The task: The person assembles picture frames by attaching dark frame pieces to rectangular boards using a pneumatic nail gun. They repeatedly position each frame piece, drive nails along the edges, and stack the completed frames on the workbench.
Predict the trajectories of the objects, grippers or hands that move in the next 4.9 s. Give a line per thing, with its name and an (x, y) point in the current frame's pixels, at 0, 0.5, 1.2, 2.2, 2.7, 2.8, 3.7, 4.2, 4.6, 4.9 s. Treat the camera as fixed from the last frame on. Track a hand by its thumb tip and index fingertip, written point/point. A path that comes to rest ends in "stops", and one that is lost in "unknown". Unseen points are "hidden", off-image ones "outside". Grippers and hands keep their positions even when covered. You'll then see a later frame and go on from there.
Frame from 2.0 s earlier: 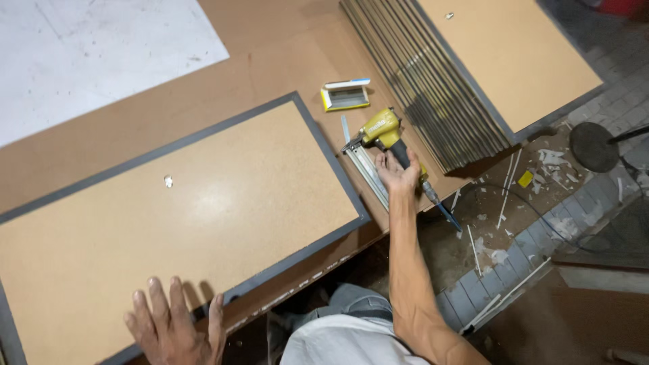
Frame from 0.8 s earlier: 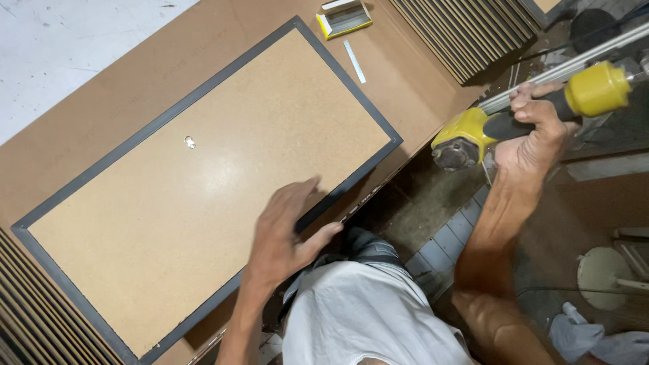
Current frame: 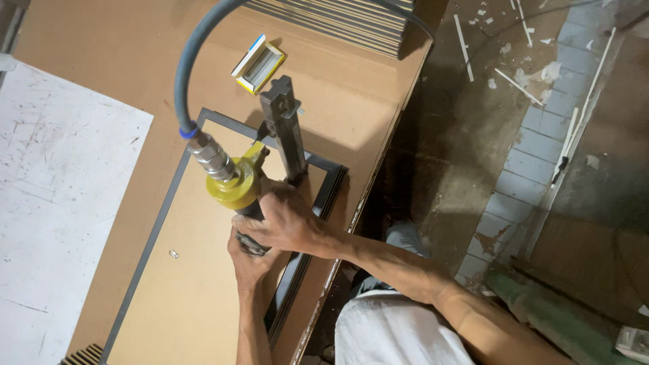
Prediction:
yellow pneumatic nail gun: (259, 172) (259, 177) (209, 155) (231, 156) (299, 131) (282, 123) (227, 153) (193, 194) (200, 192) (166, 246)
dark-edged picture frame with tan backing: (213, 274) (213, 278) (223, 268) (233, 269) (265, 266) (262, 269) (243, 287) (241, 287) (246, 278) (236, 283)
left hand: (281, 241)/(255, 216) (282, 243)/(255, 221) (235, 219)/(212, 196) (254, 228)/(224, 202) (178, 264)/(172, 268) (181, 263)/(172, 267) (189, 254)/(180, 265) (188, 243)/(182, 254) (189, 237)/(187, 245) (160, 285)/(151, 288)
right hand: (235, 224)/(247, 195) (233, 226)/(244, 197) (187, 198)/(221, 188) (221, 192)/(222, 176) (300, 125)/(305, 125) (283, 119)/(287, 116) (236, 156)/(233, 153) (200, 197)/(199, 194) (203, 194)/(202, 189) (172, 246)/(170, 242)

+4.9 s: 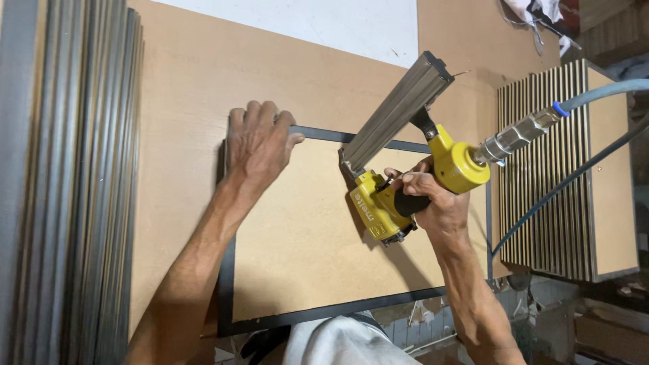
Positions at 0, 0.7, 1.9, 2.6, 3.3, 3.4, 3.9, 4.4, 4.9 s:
yellow pneumatic nail gun: (410, 167) (392, 151) (324, 112) (332, 188) (422, 207) (417, 236) (375, 296) (390, 273) (452, 291)
dark-edged picture frame with tan backing: (350, 228) (349, 229) (345, 225) (338, 229) (341, 221) (343, 225) (307, 213) (308, 210) (331, 218)
left hand: (304, 139)/(290, 125) (305, 135)/(291, 123) (252, 269)/(228, 235) (258, 250)/(252, 233) (302, 304)/(264, 248) (302, 301)/(264, 249) (310, 305)/(274, 254) (314, 300)/(279, 251) (363, 298)/(333, 252)
right hand: (416, 176)/(419, 173) (403, 161)/(404, 158) (338, 133)/(351, 127) (342, 216)/(358, 212) (433, 229)/(441, 217) (432, 257)/(432, 245) (415, 309)/(391, 340) (427, 303)/(424, 275) (510, 304)/(456, 291)

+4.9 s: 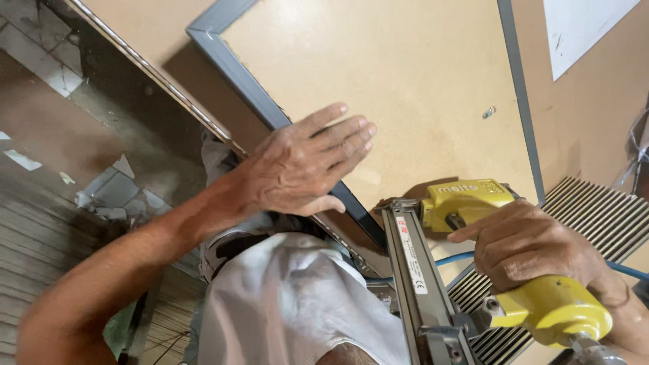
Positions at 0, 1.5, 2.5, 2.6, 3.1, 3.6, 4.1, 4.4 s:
yellow pneumatic nail gun: (482, 264) (501, 321) (521, 356) outside (437, 305) (419, 276) (409, 298) (408, 300)
dark-edged picture frame with tan backing: (396, 101) (436, 182) (395, 130) (400, 122) (614, 206) (626, 74) (558, 20) (517, 17)
left hand: (340, 211)/(362, 137) (370, 244)/(388, 223) (355, 206)/(368, 198) (348, 205)/(366, 193) (619, 181)/(639, 171) outside (533, 60)/(532, 61) (490, 47)/(495, 46)
right hand: (541, 326)/(500, 264) outside/(524, 353) outside/(515, 364) outside (424, 317)/(423, 321) (416, 276)/(415, 278) (410, 294)/(409, 297) (395, 298)/(399, 300)

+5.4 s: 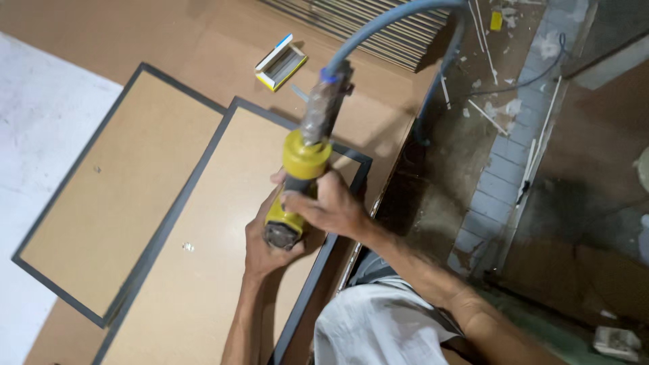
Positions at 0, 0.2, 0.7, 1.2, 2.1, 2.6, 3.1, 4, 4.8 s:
yellow pneumatic nail gun: (302, 167) (295, 167) (296, 163) (301, 161) (225, 129) (237, 137) (303, 103) (244, 102) (196, 181)
dark-edged picture frame with tan backing: (228, 269) (232, 271) (232, 272) (231, 271) (236, 267) (235, 264) (245, 270) (210, 299) (204, 306)
left hand: (305, 238)/(281, 185) (294, 242)/(278, 198) (293, 238)/(276, 205) (293, 239)/(278, 208) (235, 204)/(221, 182) (255, 211)/(234, 189) (167, 272)/(149, 273) (196, 237)/(184, 244) (193, 220)/(184, 224)
right hand: (285, 199)/(280, 176) (270, 208)/(275, 181) (270, 201)/(283, 171) (273, 204)/(283, 173) (198, 168)/(214, 128) (212, 180)/(216, 144) (295, 107)/(303, 107) (253, 108)/(257, 106) (203, 189)/(207, 177)

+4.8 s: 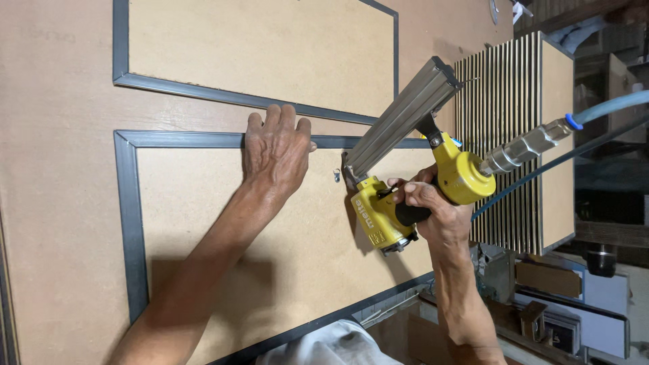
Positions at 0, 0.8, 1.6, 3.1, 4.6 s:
yellow pneumatic nail gun: (412, 172) (332, 159) (323, 166) (265, 226) (383, 152)
dark-edged picture frame with tan backing: (294, 238) (295, 241) (268, 236) (260, 263) (287, 240)
left hand: (311, 148)/(294, 136) (246, 131)/(226, 121) (210, 206)/(135, 155) (181, 295)/(151, 270) (256, 318)/(212, 276)
right hand: (416, 187)/(420, 182) (339, 167)/(346, 169) (340, 194)/(344, 183) (284, 268)/(302, 254) (410, 167)/(411, 157)

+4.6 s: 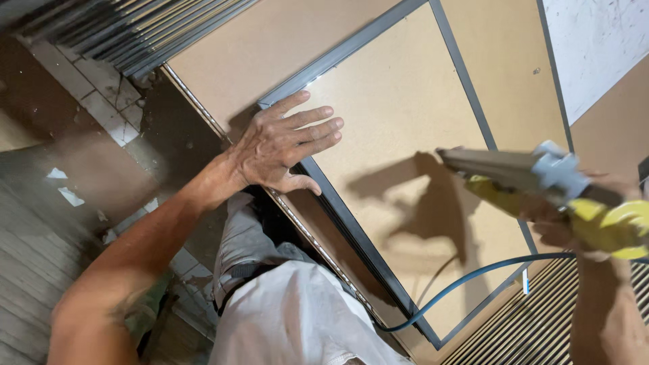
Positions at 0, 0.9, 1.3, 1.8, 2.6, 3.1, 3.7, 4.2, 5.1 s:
yellow pneumatic nail gun: (537, 193) (430, 225) (449, 252) (469, 308) (493, 350) outside outside outside (439, 336)
dark-edged picture frame with tan backing: (406, 172) (397, 139) (397, 147) (402, 170) (408, 184) (416, 219) (419, 219) (412, 219) (590, 207)
left hand: (318, 198)/(336, 138) (326, 217)/(348, 151) (324, 212)/(345, 145) (353, 259)/(376, 216) (366, 256)/(383, 250) (359, 266)/(378, 259) (357, 259)/(377, 253) (364, 256)/(379, 247) (628, 226)/outside
right hand: (547, 223)/(557, 217) (455, 247)/(440, 244) (488, 286)/(458, 241) (522, 363)/(486, 315) outside outside outside outside (435, 338)/(446, 342)

